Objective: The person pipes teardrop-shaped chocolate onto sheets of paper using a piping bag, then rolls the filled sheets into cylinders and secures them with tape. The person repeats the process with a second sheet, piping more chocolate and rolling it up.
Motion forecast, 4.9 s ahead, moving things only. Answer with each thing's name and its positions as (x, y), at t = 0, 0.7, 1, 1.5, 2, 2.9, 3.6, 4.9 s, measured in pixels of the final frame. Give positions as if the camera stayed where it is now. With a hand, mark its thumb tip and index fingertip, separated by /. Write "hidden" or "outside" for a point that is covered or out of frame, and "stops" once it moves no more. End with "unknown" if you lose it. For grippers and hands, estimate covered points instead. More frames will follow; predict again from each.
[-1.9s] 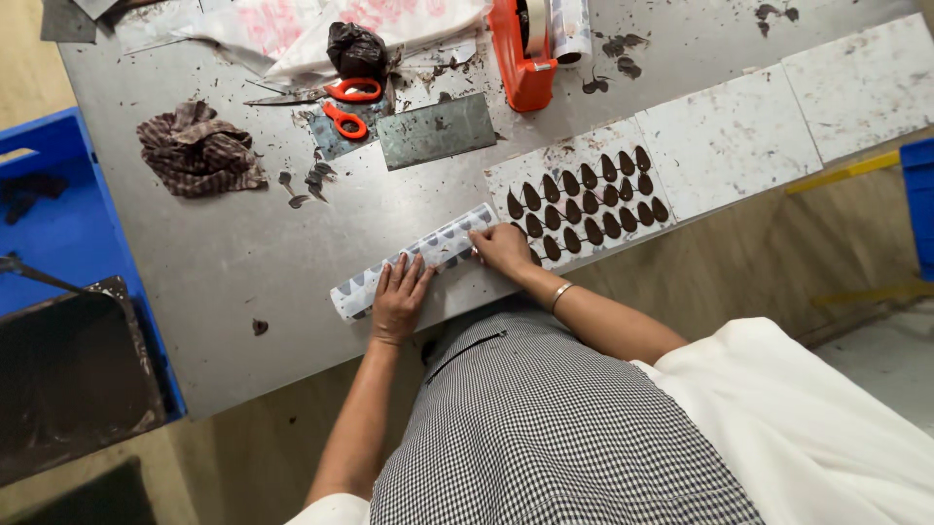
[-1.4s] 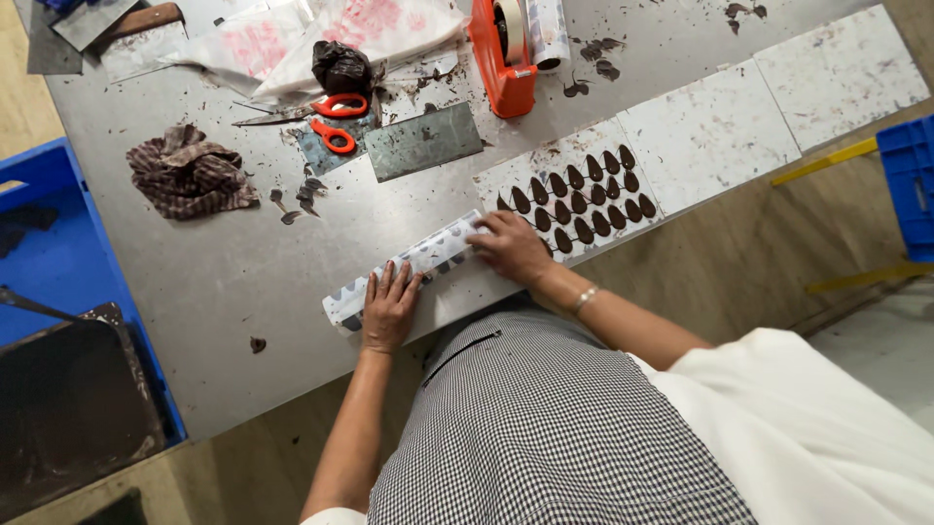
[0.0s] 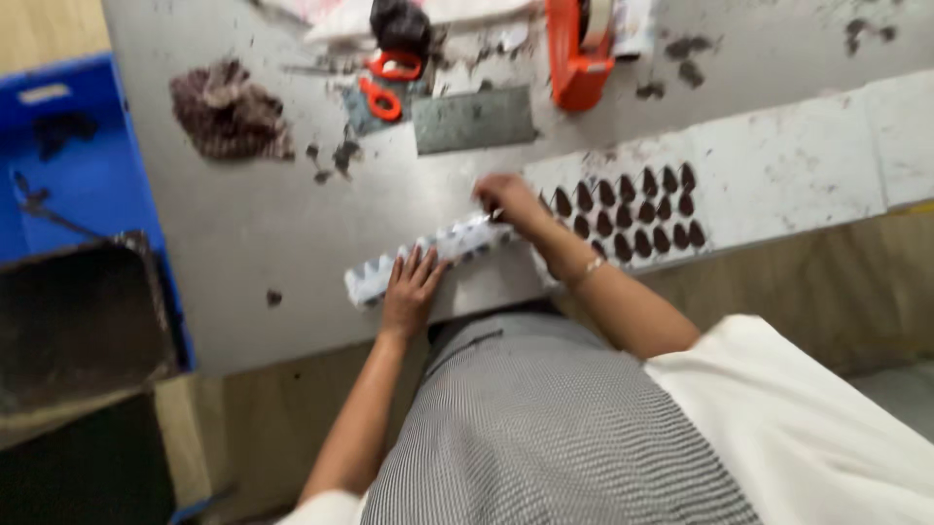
rolled sheet with chocolate teardrops: (430, 258) (439, 245) (435, 244) (431, 244) (415, 257) (465, 231) (407, 237) (419, 265)
left hand: (428, 282)/(442, 256) (434, 274)/(448, 251) (429, 271)/(435, 254) (359, 280)/(361, 282) (354, 293)/(354, 289) (413, 288)/(411, 286) (384, 268)/(374, 250) (432, 274)/(416, 249)
right hand: (481, 179)/(477, 194) (481, 256)/(491, 244) (472, 248)/(453, 231) (503, 191)/(500, 158) (584, 31)/(587, 45) (437, 275)/(465, 303) (416, 275)/(367, 204) (423, 289)/(404, 237)

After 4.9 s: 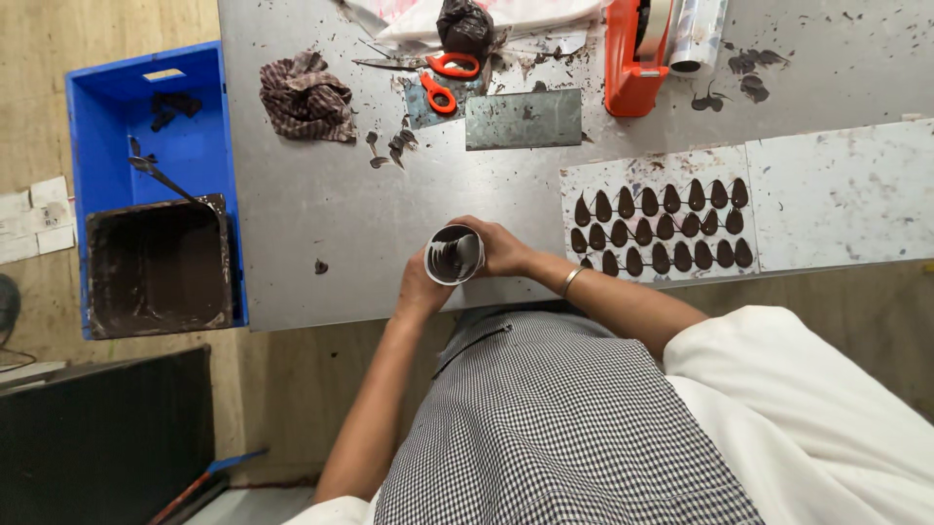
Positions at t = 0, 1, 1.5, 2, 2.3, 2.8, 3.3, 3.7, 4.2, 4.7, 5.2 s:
rolled sheet with chocolate teardrops: (455, 255) (566, 152) (766, 38) (725, 21) outside stops
chocolate-filled piping bag: (464, 26) (464, 26) (464, 26) (464, 26) (464, 26) (464, 49) hidden hidden hidden outside outside
left hand: (467, 265)/(455, 240) (458, 253)/(436, 200) (473, 287)/(462, 260) (516, 217)/(505, 188) (505, 194)/(504, 180) (470, 20)/(459, 32) (584, 9)/(569, 22) (628, 26)/(613, 34) (697, 18)/(674, 16) (896, 195)/(855, 176) outside
right hand: (456, 278)/(445, 227) (532, 217)/(567, 158) (746, 2)/outside (746, 3)/outside (811, 160)/(815, 147) (687, 319)/(681, 306) (679, 346)/(677, 336) (666, 354)/(664, 347) (634, 234)/(614, 227) outside outside

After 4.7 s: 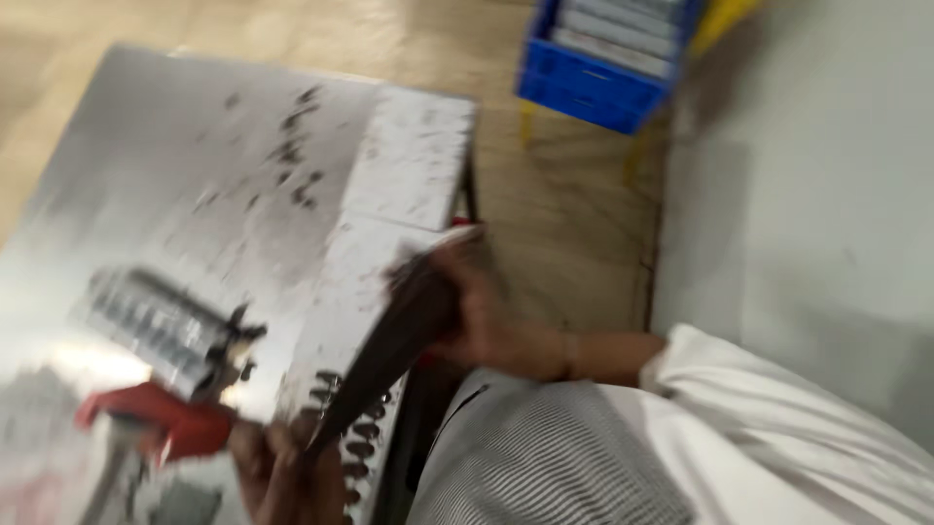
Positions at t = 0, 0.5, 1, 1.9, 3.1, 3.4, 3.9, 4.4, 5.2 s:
chocolate-filled piping bag: (401, 328) (417, 137) (335, 146) (377, 279) (388, 308) (391, 306) (395, 289) (399, 286) (407, 266)
left hand: (261, 429)/(236, 449) (312, 282)/(285, 300) (320, 281)/(307, 288) (422, 320)/(407, 343) (434, 310)/(404, 337) (435, 309)/(404, 337) (439, 300)/(410, 326) (445, 296)/(415, 318) (452, 286)/(420, 304)
right hand: (450, 247)/(402, 257) (513, 29)/(484, 68) (342, 81)/(346, 109) (346, 229)/(356, 261) (368, 262)/(403, 277) (369, 259)/(403, 275) (365, 236)/(405, 263) (375, 239)/(413, 255) (382, 219)/(419, 237)

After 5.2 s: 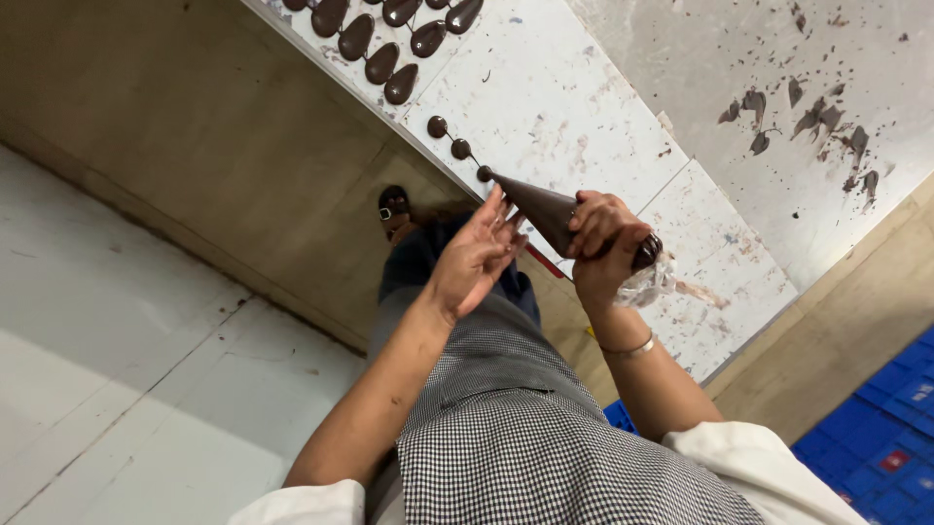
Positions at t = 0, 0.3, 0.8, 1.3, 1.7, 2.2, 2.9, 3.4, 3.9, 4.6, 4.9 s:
chocolate-filled piping bag: (565, 223) (586, 240) (576, 236) (591, 260) (611, 278) (608, 279) (622, 291) (629, 306) (630, 311) (347, 325) (332, 339)
left hand: (504, 247)/(502, 184) (517, 259)/(516, 201) (515, 254)/(510, 199) (530, 277)/(529, 220) (543, 293)/(542, 234) (545, 291)/(540, 233) (559, 306)/(555, 247) (563, 322)/(565, 264) (537, 266)/(542, 264) (333, 284)/(366, 253) (320, 303)/(353, 275)
right hand: (653, 231)/(591, 250) (684, 250)/(607, 265) (673, 253)/(598, 266) (673, 281)/(614, 292) (705, 298)/(632, 308) (707, 309)/(630, 312) (726, 322)/(647, 326) (714, 331)/(653, 337) (735, 330)/(658, 346) (459, 185)/(464, 120) (448, 179)/(447, 117)

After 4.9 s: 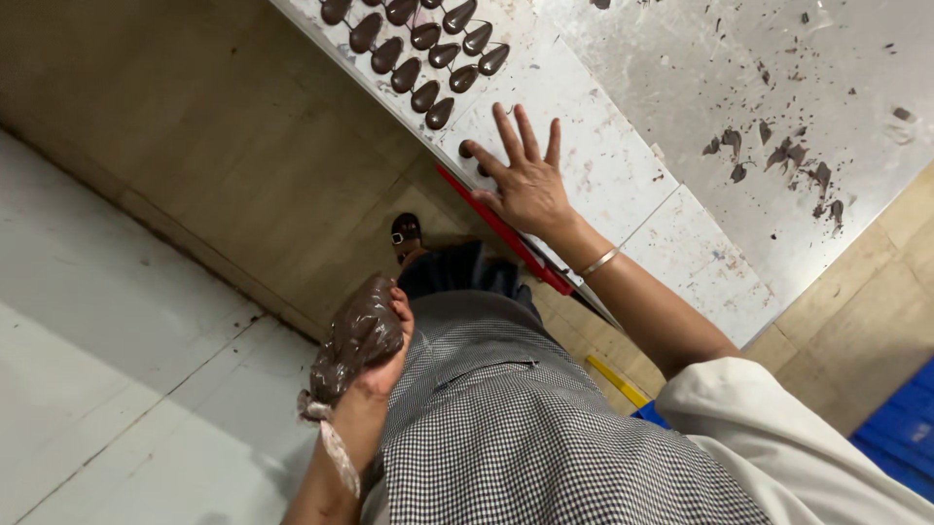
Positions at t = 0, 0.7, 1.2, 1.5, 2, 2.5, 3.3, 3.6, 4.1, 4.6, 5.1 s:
chocolate-filled piping bag: (358, 338) (347, 343) (333, 347) (325, 348) (333, 340) (340, 340) (349, 334) (353, 338) (598, 226) (598, 200) (573, 151)
left hand: (349, 304)/(379, 282) (344, 305)/(376, 281) (329, 309)/(363, 282) (326, 307)/(357, 280) (331, 305)/(365, 276) (336, 311)/(373, 280) (357, 299)/(382, 279) (366, 291)/(384, 276) (518, 212)/(528, 207) (493, 192)/(481, 182) (516, 184)/(501, 149)
right hand: (469, 198)/(470, 145) (500, 202)/(503, 152) (509, 227)/(514, 179) (515, 233)/(521, 186) (522, 262)/(526, 216) (531, 283)/(532, 238) (540, 295)/(542, 249) (607, 218)/(633, 174) (643, 236)/(604, 201) (669, 176)/(637, 174) (645, 128)/(596, 138)

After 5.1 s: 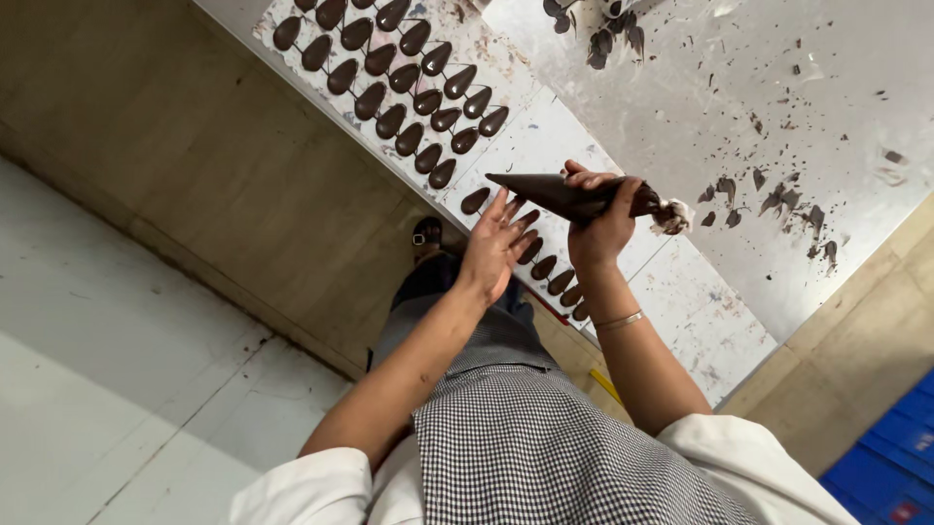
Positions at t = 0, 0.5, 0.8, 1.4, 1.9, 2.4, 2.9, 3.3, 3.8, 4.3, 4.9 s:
chocolate-filled piping bag: (572, 197) (566, 201) (565, 201) (569, 196) (577, 216) (596, 222) (589, 232) (607, 254) (614, 255) (610, 269) (624, 285)
left hand: (517, 225)/(503, 189) (517, 227)/(507, 187) (517, 225)/(507, 186) (515, 225)/(507, 185) (528, 243)/(521, 205) (534, 247)/(530, 208) (540, 258)/(535, 220) (553, 275)/(552, 234) (551, 278)/(549, 237) (560, 289)/(557, 250) (574, 304)/(574, 262)
right hand: (641, 180)/(594, 188) (616, 188)/(571, 208) (618, 186)/(574, 208) (627, 186)/(575, 203) (625, 208)/(583, 227) (655, 217)/(602, 233) (646, 223)/(604, 243) (670, 252)/(620, 267) (682, 258)/(625, 269) (663, 265)/(619, 280) (679, 285)/(636, 296)

